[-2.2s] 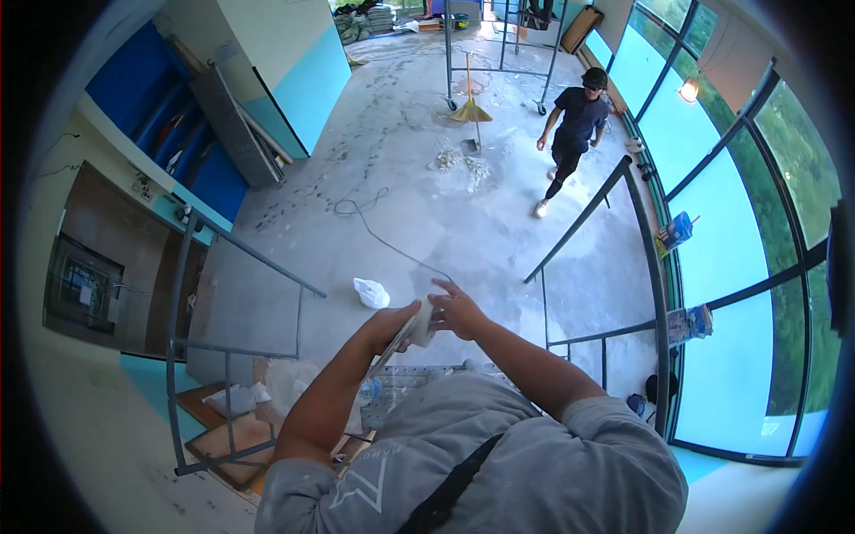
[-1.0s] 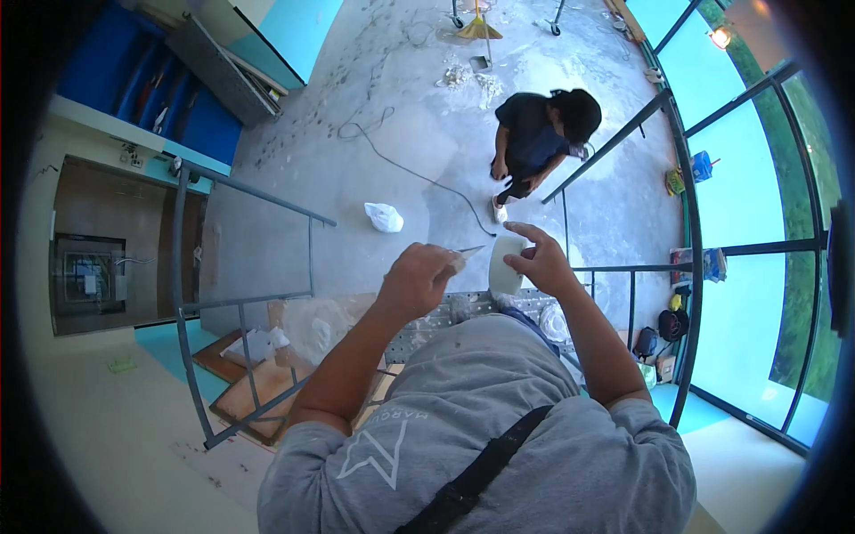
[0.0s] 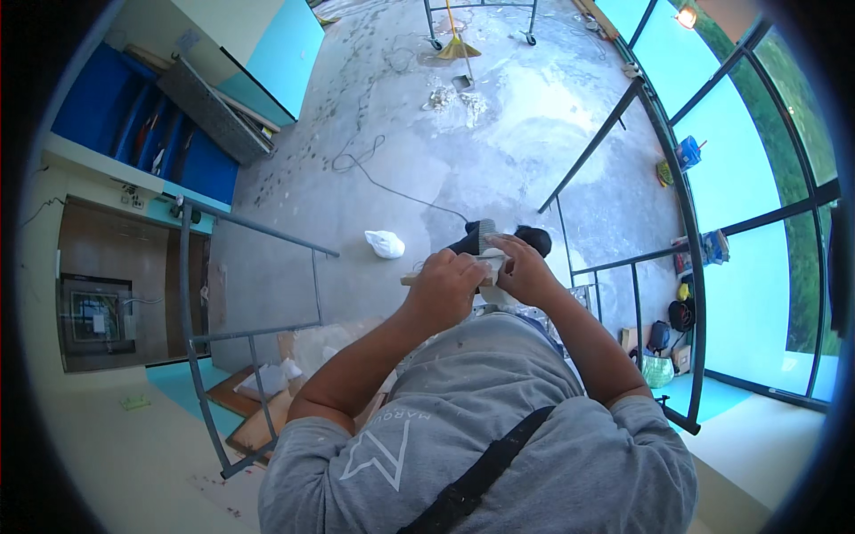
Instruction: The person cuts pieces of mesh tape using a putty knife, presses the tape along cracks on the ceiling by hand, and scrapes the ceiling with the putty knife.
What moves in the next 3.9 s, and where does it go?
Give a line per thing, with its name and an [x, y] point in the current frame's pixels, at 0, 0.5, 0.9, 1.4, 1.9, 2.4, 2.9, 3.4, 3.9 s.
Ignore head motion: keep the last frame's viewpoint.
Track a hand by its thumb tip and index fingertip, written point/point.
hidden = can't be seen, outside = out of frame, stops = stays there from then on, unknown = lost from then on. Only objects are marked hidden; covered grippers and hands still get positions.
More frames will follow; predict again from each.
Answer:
roll of white mesh tape: [494, 274] [497, 275] [530, 270] [561, 286] [683, 339] [686, 476] [684, 452] [678, 423] [680, 433]
wide putty knife with wooden handle: [474, 271] [482, 268] [512, 258] [520, 257] [597, 256] [683, 364] [682, 420] [683, 414] [678, 418]
cut strip of mesh tape: [486, 232] [483, 239] [567, 267] [662, 304] [728, 334] hidden hidden hidden [721, 454]
left hand: [472, 285]/[486, 269] [477, 279]/[489, 265] [500, 268]/[512, 255] [542, 265]/[555, 259] [603, 250]/[606, 238] [697, 347]/[693, 339] [688, 409]/[687, 402] [689, 409]/[686, 396] [686, 406]/[687, 391]
right hand: [499, 271]/[490, 239] [500, 271]/[494, 238] [536, 267]/[540, 229] [577, 281]/[587, 242] [694, 344]/[720, 332] [702, 478]/[715, 492] [696, 453]/[713, 462] [697, 415]/[710, 423] [719, 431]/[723, 450]

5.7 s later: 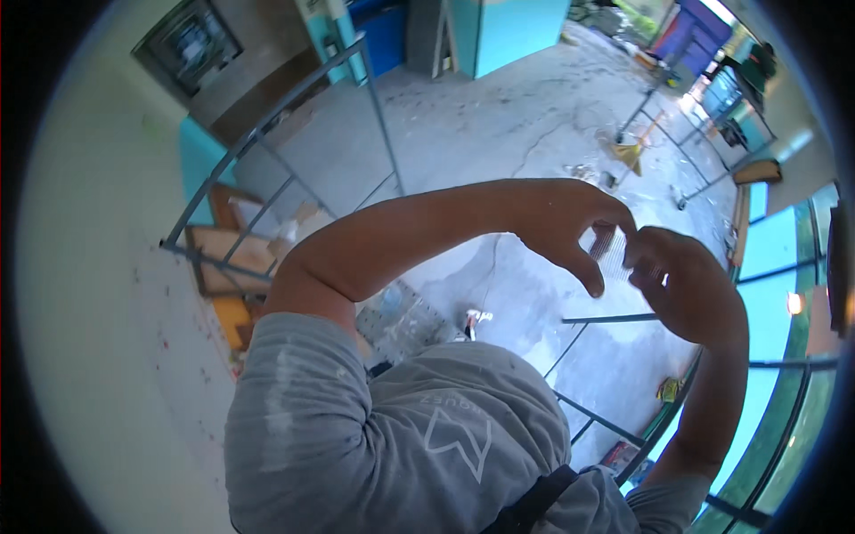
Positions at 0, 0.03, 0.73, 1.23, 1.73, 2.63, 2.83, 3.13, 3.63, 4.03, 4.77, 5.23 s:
cut strip of mesh tape: [613, 254] [602, 248] [397, 138] [283, 64] hidden hidden hidden hidden hidden hidden hidden hidden
left hand: [598, 293]/[633, 243] [578, 281]/[610, 232] [295, 250]/[284, 235] [133, 252]/[127, 243] unknown
right hand: [641, 279]/[638, 266] [633, 262]/[628, 246] [525, 83]/[522, 77] outside unknown

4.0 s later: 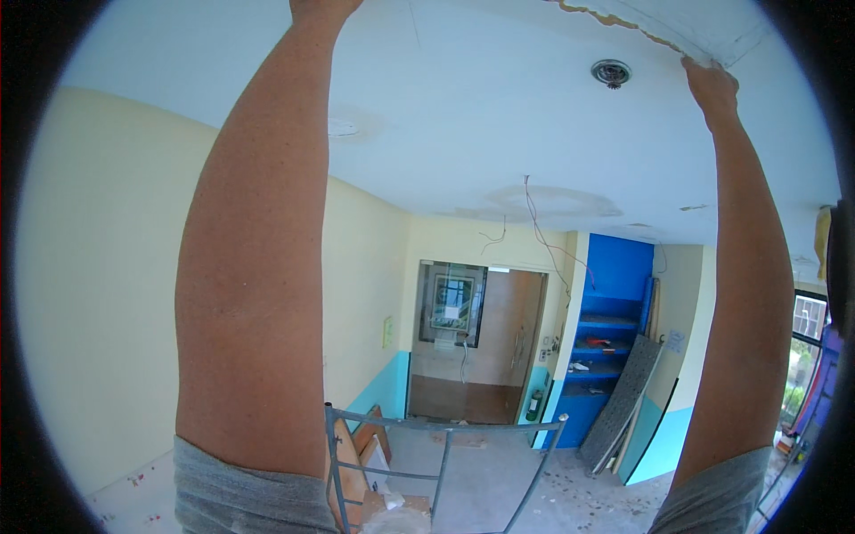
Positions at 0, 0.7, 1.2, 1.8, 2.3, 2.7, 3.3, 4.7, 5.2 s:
cut strip of mesh tape: [585, 9] [590, 11] [595, 16] [600, 16] [587, 13] [566, 5] outside [570, 8] hidden
right hand: [683, 65]/[697, 60] [661, 31]/[700, 62] [670, 33]/[704, 66] [635, 10]/[712, 53] [664, 27]/[701, 56] [642, 6]/[668, 30] outside [682, 59]/[685, 52] [631, 29]/[640, 19]

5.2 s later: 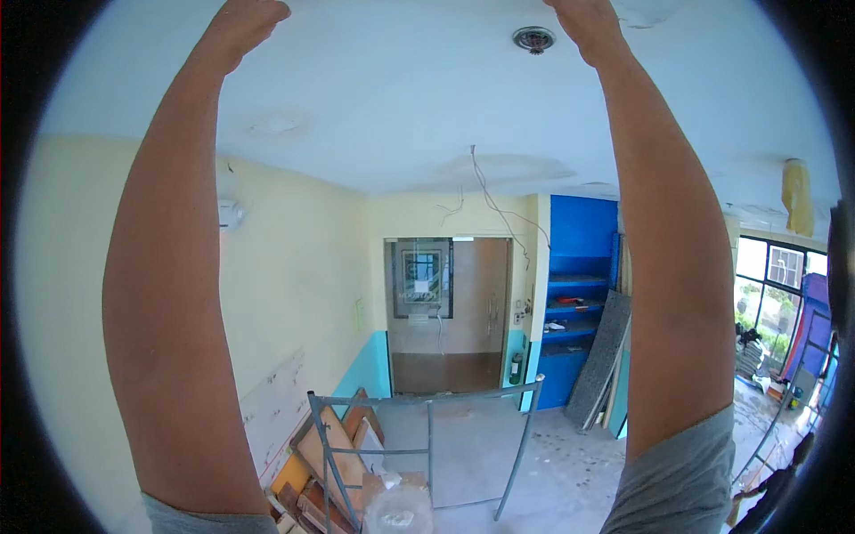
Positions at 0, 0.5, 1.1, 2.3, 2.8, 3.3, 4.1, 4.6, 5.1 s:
left hand: [280, 8]/outside [265, 20]/outside [151, 323]/[152, 279] unknown

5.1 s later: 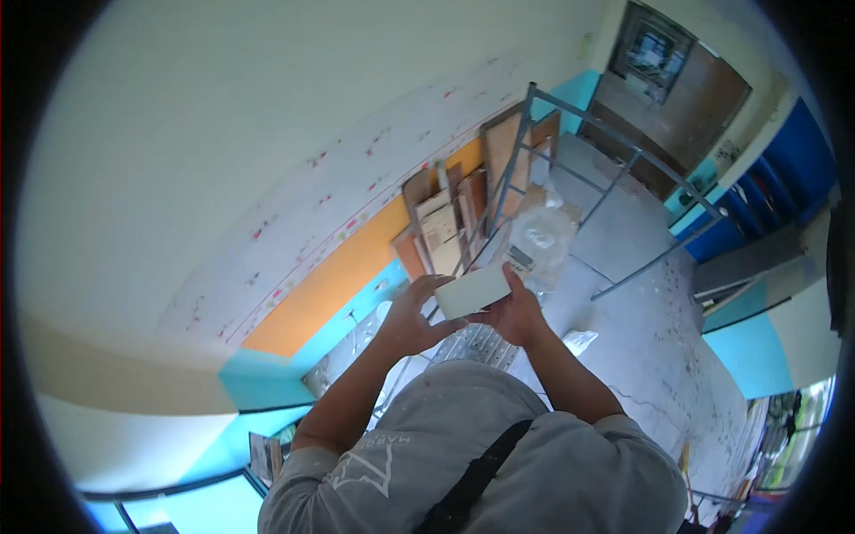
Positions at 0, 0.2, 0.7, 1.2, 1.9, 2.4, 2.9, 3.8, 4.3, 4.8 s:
roll of white mesh tape: [473, 292] [464, 294] [443, 301] [463, 300] [480, 320] [501, 325] [504, 319] [476, 330] [469, 329] [485, 303]
left hand: [461, 326]/[449, 280] [458, 325]/[445, 284] [436, 322]/[430, 288] [445, 310]/[441, 271] [467, 294]/[467, 287] [490, 294]/[495, 294] [483, 295]/[489, 282] [465, 305]/[469, 298] [460, 305]/[461, 307] [464, 297]/[471, 291]
right hand: [504, 267]/[475, 274] [496, 268]/[475, 275] [451, 300]/[456, 276] [482, 296]/[477, 278] [500, 325]/[503, 300] [515, 317]/[515, 302] [515, 332]/[528, 313] [493, 337]/[491, 295] [493, 322]/[487, 301] [502, 297]/[498, 277]

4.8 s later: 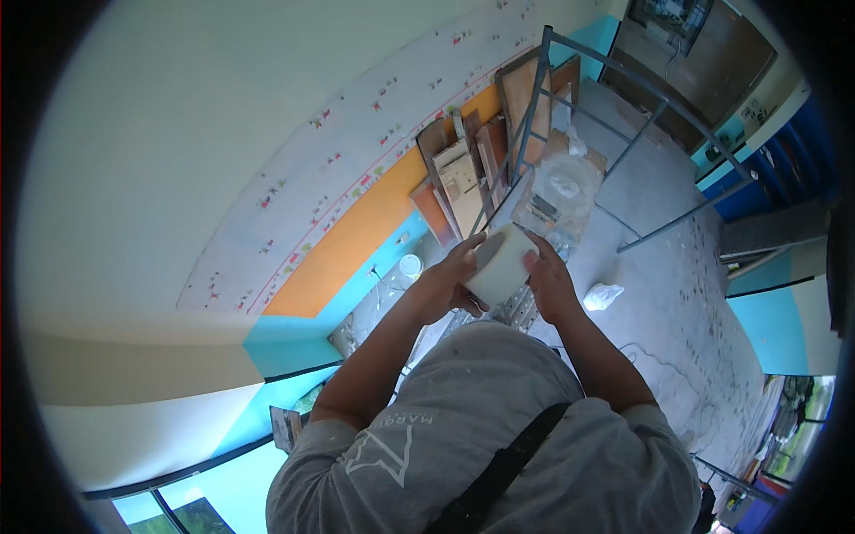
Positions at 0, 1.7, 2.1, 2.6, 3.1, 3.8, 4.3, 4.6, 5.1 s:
roll of white mesh tape: [500, 266] [488, 276] [491, 266] [478, 269] [478, 271] [476, 266] [479, 262] [474, 266] [477, 272]
left hand: [477, 258]/[486, 250] [489, 310]/[470, 276] [485, 308]/[474, 261] [484, 303]/[468, 257] [490, 303]/[470, 264] [492, 300]/[470, 246] [481, 296]/[468, 253] stops
right hand: [519, 257]/[515, 233] [515, 257]/[513, 243] [513, 239]/[505, 235] [483, 273]/[490, 238] [481, 272]/[485, 245] [481, 260]/[482, 240] [476, 284]/[490, 231] [478, 276]/[484, 244] [484, 266]/[487, 260]

